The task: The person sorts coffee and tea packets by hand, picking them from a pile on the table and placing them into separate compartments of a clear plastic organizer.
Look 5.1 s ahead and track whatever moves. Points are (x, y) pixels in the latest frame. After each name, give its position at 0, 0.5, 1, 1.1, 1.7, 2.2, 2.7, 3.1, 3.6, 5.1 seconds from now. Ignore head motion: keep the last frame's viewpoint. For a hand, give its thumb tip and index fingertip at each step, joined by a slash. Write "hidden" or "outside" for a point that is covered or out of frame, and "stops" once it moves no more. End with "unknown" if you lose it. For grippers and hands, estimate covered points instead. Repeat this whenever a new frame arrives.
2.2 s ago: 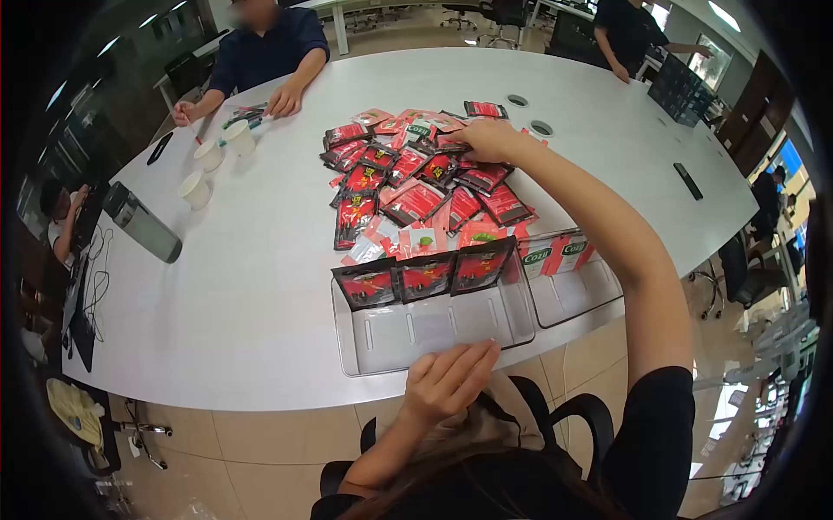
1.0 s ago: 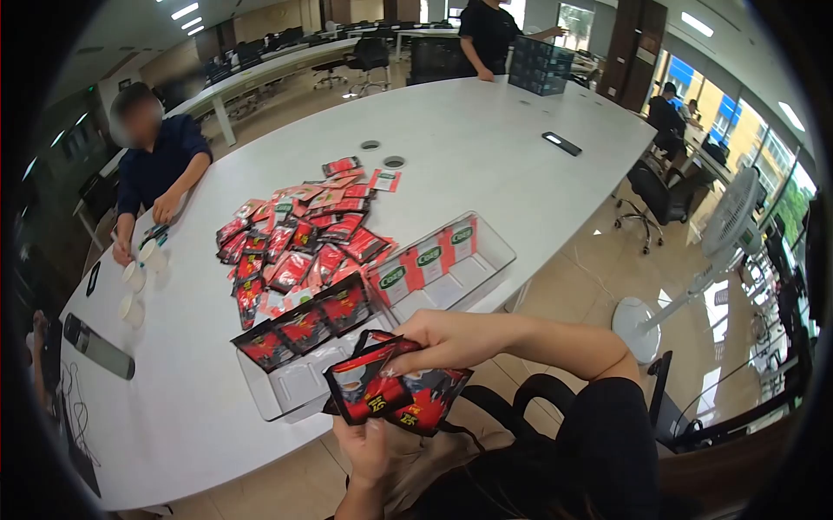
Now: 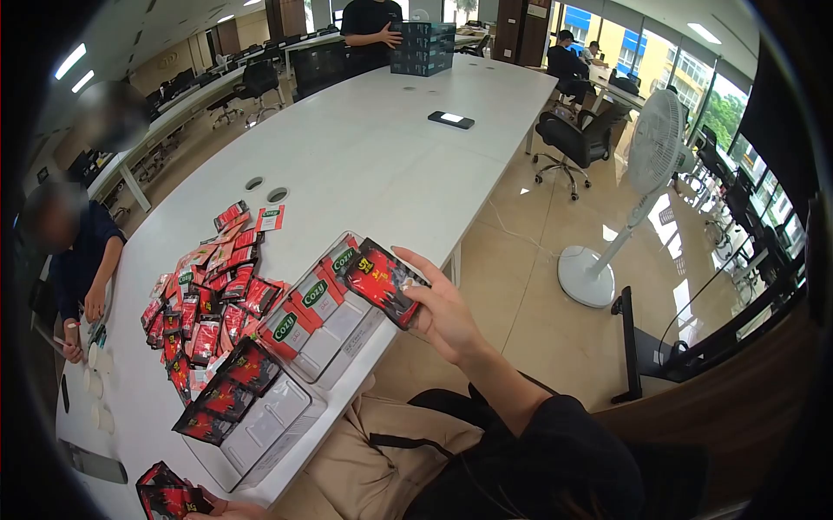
red and black coffee packet: (384, 282) (388, 268) (364, 261) (352, 266) (237, 397) (197, 455) (203, 437) (203, 434) hidden (206, 434)
red and black coffee packet: (169, 498) (178, 489) (186, 496) (186, 493) (197, 494) (200, 489) (202, 491) (201, 494) (203, 501) (205, 407)
red and black coffee packet: (156, 476) (166, 471) (170, 479) (169, 475) (173, 476) (174, 473) (177, 473) (177, 475) (217, 516) (193, 494)
left hand: (190, 515)/(170, 505) (187, 500)/(182, 488) (192, 500)/(186, 487) (192, 499)/(187, 486) (189, 505)/(189, 492) (190, 501)/(187, 485) (191, 501)/(191, 485) (192, 505)/(191, 489) (215, 503)/(200, 497) (193, 512)/(182, 488)
right hand: (400, 288)/(396, 255) (382, 287)/(383, 262) (349, 271)/(355, 242) (335, 277)/(337, 254) (236, 403)/(214, 388) (186, 443)/(177, 441) (219, 438)/(159, 423) (207, 434)/(164, 414) (184, 506)/(167, 491) (192, 408)/(165, 394)

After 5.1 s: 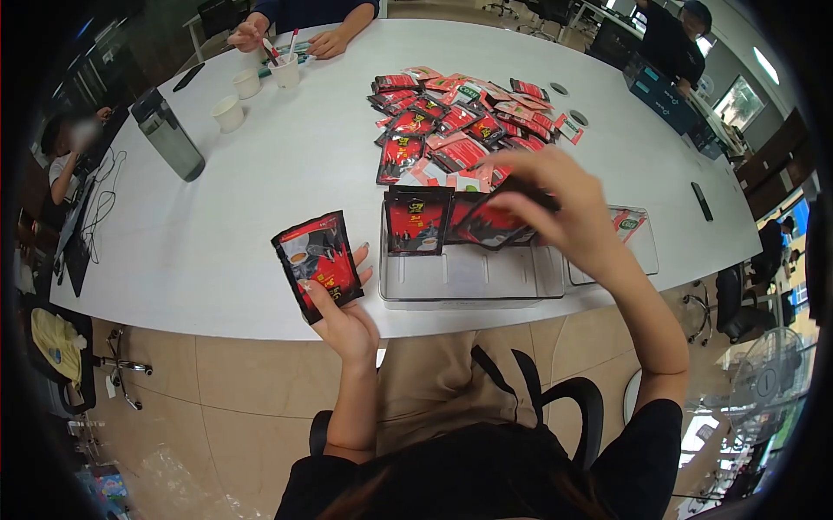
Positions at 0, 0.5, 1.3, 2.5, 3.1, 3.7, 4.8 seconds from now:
red and black coffee packet: (501, 214) (473, 224) stops
red and black coffee packet: (318, 264) (324, 264) (330, 266) (390, 339) (549, 261) (524, 232) (533, 231)
left hand: (299, 282)/(302, 245) (304, 278)/(312, 247) (309, 277)/(319, 246) (409, 317)/(375, 307) (440, 303)/(430, 295) (424, 286)/(423, 283) unknown
right hand: (502, 204)/(494, 164) (476, 248)/(448, 168) (461, 282)/(440, 241) (460, 310)/(427, 297) (557, 276)/(558, 248) (527, 239)/(529, 186) unknown

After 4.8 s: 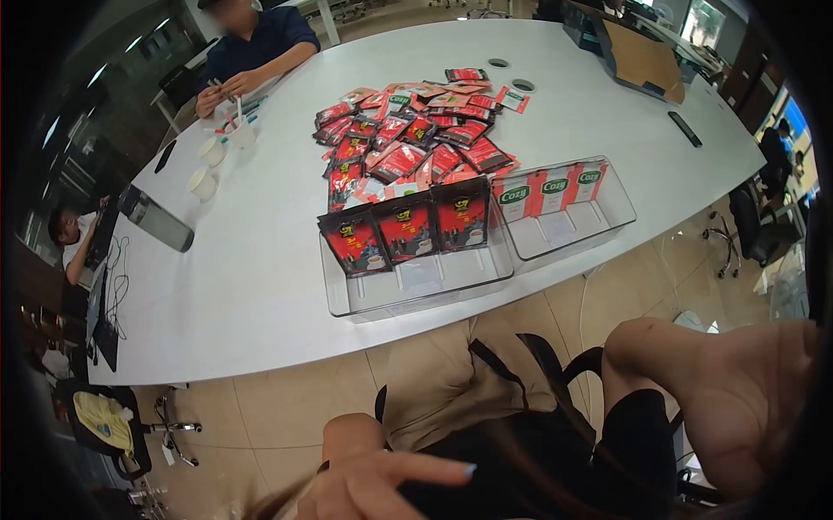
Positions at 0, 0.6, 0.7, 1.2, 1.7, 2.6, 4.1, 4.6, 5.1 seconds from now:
pink Cozy tea packet: hidden hidden hidden hidden hidden hidden (405, 194) (401, 194) (408, 157)
left hand: outside outside outside outside outside (428, 461)/(614, 499) (332, 281)/(333, 248) stops

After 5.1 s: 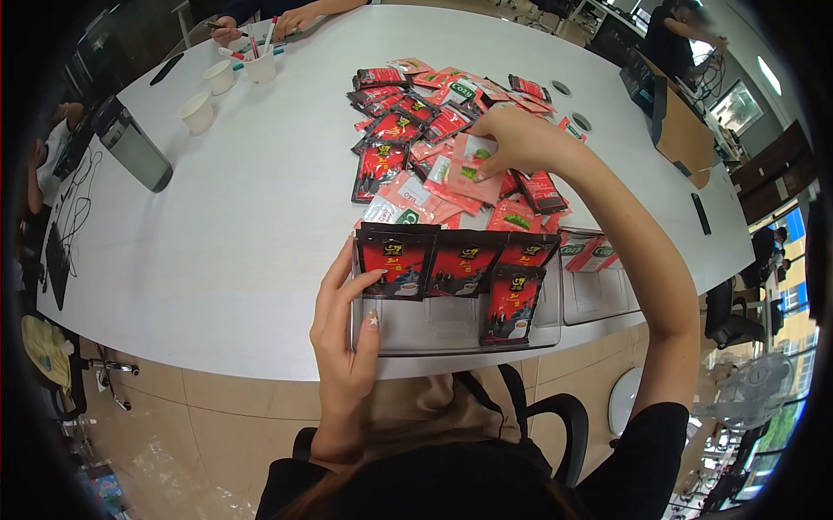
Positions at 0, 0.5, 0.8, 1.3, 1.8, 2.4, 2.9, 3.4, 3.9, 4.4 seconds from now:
red and black coffee packet: (394, 265) (394, 265) (394, 265) (394, 265) (394, 265) (394, 265) (394, 265) (394, 265) (394, 265) (399, 314)
red and black coffee packet: (513, 304) (513, 304) (513, 304) (513, 304) (513, 304) (520, 295) (526, 271) (528, 277) (527, 278) (517, 314)
pink Cozy tea packet: (474, 169) (393, 205) (393, 204) (531, 165) (432, 395) (351, 305) (362, 305) (354, 302) stops
pink Cozy tea packet: (414, 201) (440, 180) (461, 163) (509, 126) (417, 389) (302, 298) (317, 298) (307, 294) stops
pink tea packet with leaf picture: (449, 182) (435, 215) (438, 213) (466, 159) (470, 183) stops
left hand: (373, 314)/(377, 273) (373, 313)/(377, 271) (374, 314)/(378, 272) (368, 324)/(355, 286) (407, 399)/(395, 362) (328, 341)/(318, 316) (336, 331)/(329, 315) (331, 331)/(328, 311) stops
right hand: (481, 171)/(483, 144) (406, 226)/(396, 186) (407, 222)/(409, 197) (530, 180)/(523, 156) (466, 386)/(461, 375) (477, 389)/(501, 337) (469, 371)/(502, 300) (466, 372)/(482, 320) (469, 362)/(494, 308) (401, 396)/(407, 345)

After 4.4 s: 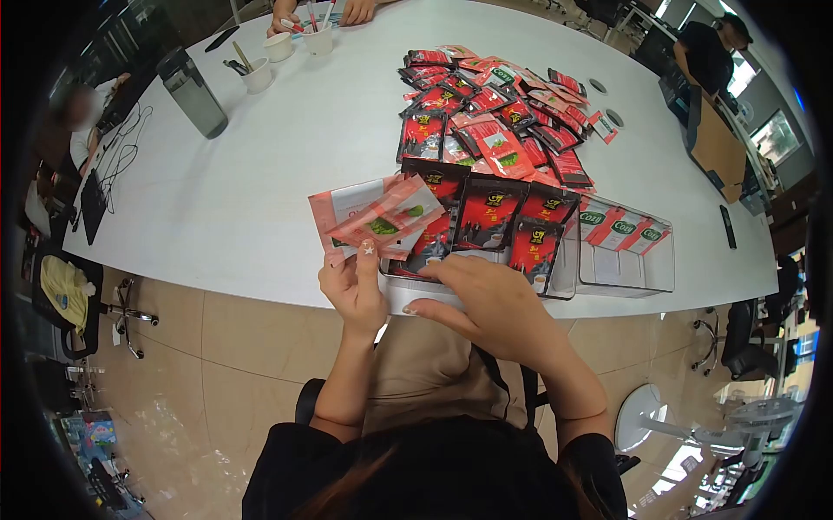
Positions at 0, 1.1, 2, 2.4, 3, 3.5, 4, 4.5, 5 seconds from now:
red and black coffee packet: (534, 251) (536, 248) (541, 224) (543, 238) stops
pink Cozy tea packet: (389, 217) (384, 220) (389, 223) (384, 226) (508, 327) (636, 238) (634, 253) (629, 241) (603, 238)
pink Cozy tea packet: (349, 205) (346, 207) (347, 207) (341, 210) (492, 291) (498, 288) (495, 290) (529, 291) (519, 289)
pink Cozy tea packet: hidden hidden hidden hidden hidden (521, 305) (519, 301) (544, 313) (534, 312)
left hand: (362, 244)/(363, 227) (360, 247)/(359, 226) (362, 249)/(360, 230) (358, 252)/(352, 227) (467, 318)/(473, 287) (472, 296)/(468, 268) (470, 300)/(461, 270) (506, 301)/(506, 275) (497, 298)/(497, 275)
right hand: (417, 315)/(430, 273) (483, 309)/(510, 289) (459, 321)/(467, 248) (475, 310)/(479, 248) (541, 311)/(543, 289) (654, 248)/(660, 230) (653, 272)/(655, 258) (644, 283)/(649, 262) (607, 245)/(612, 228)

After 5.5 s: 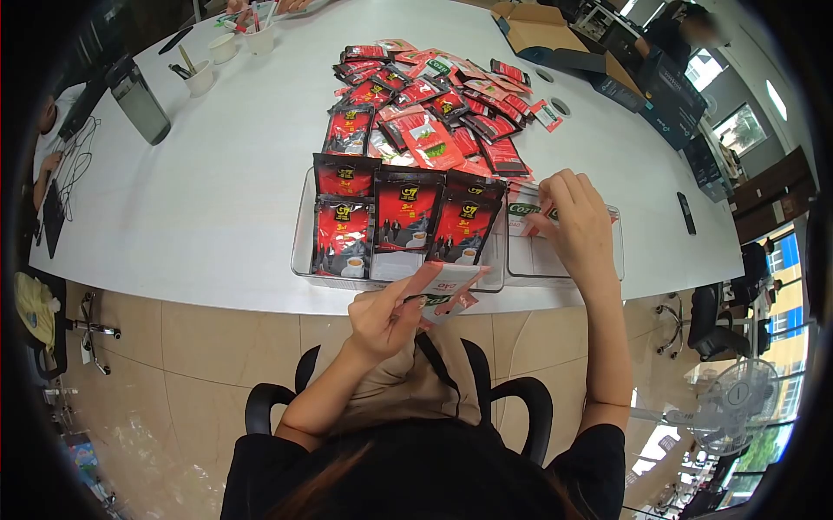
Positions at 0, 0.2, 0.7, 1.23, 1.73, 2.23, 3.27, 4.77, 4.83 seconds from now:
pink Cozy tea packet: (442, 286) (445, 284) (446, 306) (610, 214) (588, 220) (565, 222) stops
pink Cozy tea packet: (456, 307) (453, 306) (437, 313) (435, 302) (436, 302) (437, 303) (436, 302) (600, 232) (599, 233)
left hand: (418, 299)/(414, 269) (418, 298)/(416, 268) (443, 311)/(441, 280) (431, 300)/(429, 272) (430, 299)/(428, 271) (432, 299)/(429, 271) (434, 299)/(431, 271) outside outside
right hand: (537, 221)/(549, 199) (531, 221)/(544, 198) (476, 312)/(454, 278) (613, 233)/(627, 215) (603, 230)/(605, 219) (579, 228)/(587, 215) (546, 257)/(541, 235) (613, 232)/(620, 220) (606, 236)/(611, 226)

